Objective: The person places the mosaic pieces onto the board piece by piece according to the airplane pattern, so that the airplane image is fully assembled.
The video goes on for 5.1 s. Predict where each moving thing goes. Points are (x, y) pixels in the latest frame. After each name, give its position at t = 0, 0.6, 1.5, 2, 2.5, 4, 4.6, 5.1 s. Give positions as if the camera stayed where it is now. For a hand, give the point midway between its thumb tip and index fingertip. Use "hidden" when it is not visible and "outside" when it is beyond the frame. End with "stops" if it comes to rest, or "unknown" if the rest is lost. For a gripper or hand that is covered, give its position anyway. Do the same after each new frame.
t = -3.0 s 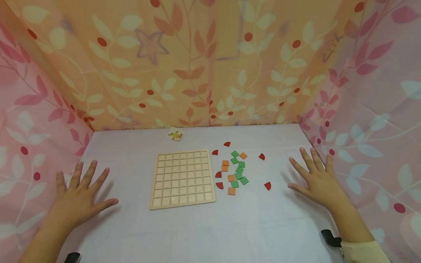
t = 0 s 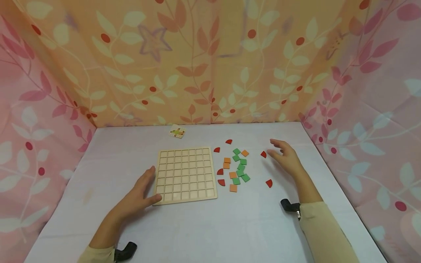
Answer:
red quarter-circle mosaic piece: (264, 154) (264, 154) (264, 154) (263, 154) (263, 154) (261, 151) (248, 151) (233, 156)
left hand: (156, 183) (160, 191) stops
right hand: (269, 145) (266, 149) (264, 153) (263, 154) (262, 155) (261, 151) (247, 152) (231, 158)

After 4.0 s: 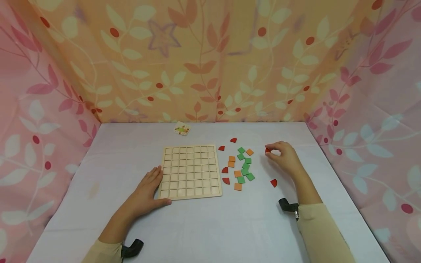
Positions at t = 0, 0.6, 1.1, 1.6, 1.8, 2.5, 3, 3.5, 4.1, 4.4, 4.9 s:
red quarter-circle mosaic piece: (268, 150) (255, 150) (239, 155) (226, 154) (222, 154) (212, 156) (212, 158) stops
right hand: (266, 150) (253, 151) (236, 156) (223, 155) (219, 155) (208, 157) stops

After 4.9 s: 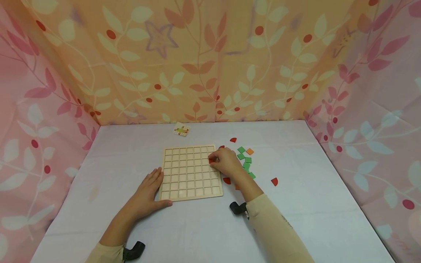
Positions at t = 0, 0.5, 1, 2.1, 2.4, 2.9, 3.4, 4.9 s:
right hand: (209, 161) (226, 161) (237, 176) (237, 188) (236, 190) (236, 189) (235, 191) (235, 184)

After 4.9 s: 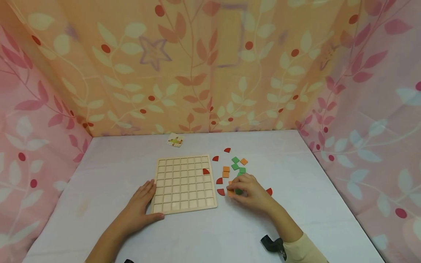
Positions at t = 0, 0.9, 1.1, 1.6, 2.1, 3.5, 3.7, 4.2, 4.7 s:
orange square mosaic piece: (231, 192) (221, 178) (216, 176) (208, 174) (207, 176) stops
right hand: (228, 195) (218, 181) (214, 178) (205, 175) stops

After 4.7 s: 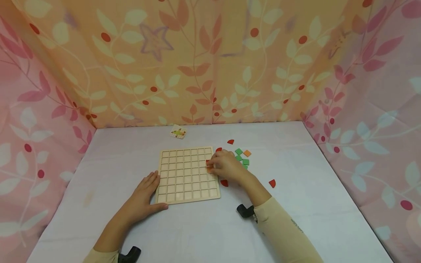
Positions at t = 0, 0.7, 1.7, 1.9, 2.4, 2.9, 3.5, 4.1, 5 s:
red quarter-circle mosaic piece: (272, 183) (272, 183) (272, 183) (272, 183) (272, 183) (272, 184) (273, 184) (273, 183) (252, 170)
right hand: (207, 169) (235, 164) (275, 180) (277, 184) (278, 188) (273, 187) (272, 188) (272, 186) (251, 172)

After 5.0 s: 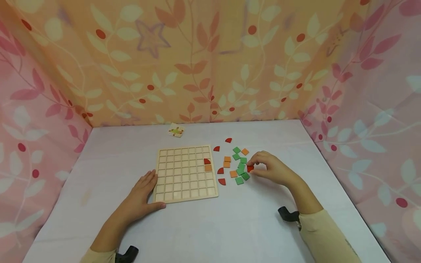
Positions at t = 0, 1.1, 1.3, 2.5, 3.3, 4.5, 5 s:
red quarter-circle mosaic piece: (250, 168) (216, 165) (213, 167) (209, 174) stops
right hand: (249, 170) (213, 167) (211, 169) (206, 176) stops

